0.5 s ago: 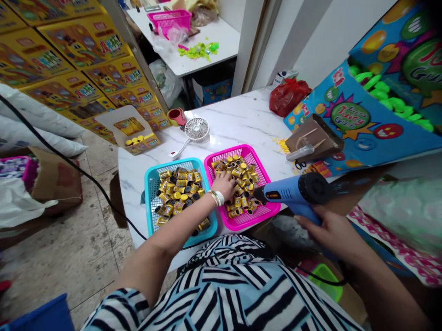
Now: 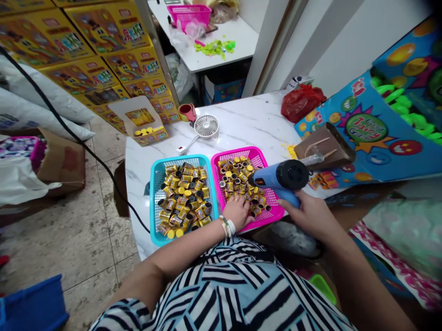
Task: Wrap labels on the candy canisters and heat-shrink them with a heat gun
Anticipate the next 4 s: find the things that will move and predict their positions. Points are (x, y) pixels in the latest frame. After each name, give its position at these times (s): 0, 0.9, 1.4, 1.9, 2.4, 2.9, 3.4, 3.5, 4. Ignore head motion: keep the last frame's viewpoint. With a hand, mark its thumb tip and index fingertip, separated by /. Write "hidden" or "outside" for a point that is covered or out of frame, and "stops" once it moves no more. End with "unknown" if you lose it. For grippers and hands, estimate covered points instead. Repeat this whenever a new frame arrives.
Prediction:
blue heat gun: (280, 179) (274, 176) (259, 187) (274, 164) (284, 179) (258, 160) (272, 162) (280, 168) (315, 178)
left hand: (256, 217)/(248, 203) (232, 193)/(231, 195) (227, 195)/(227, 194) (236, 174)/(231, 163) (239, 212)/(241, 202) (183, 203)/(182, 200) (184, 202)/(182, 198) (208, 187)/(208, 182) (246, 184)/(244, 173)
right hand: (281, 199)/(285, 195) (272, 195)/(276, 191) (265, 205)/(266, 200) (271, 184)/(278, 181) (284, 200)/(289, 201) (258, 177)/(264, 172) (271, 179)/(279, 178) (277, 187)/(284, 190) (307, 202)/(315, 208)

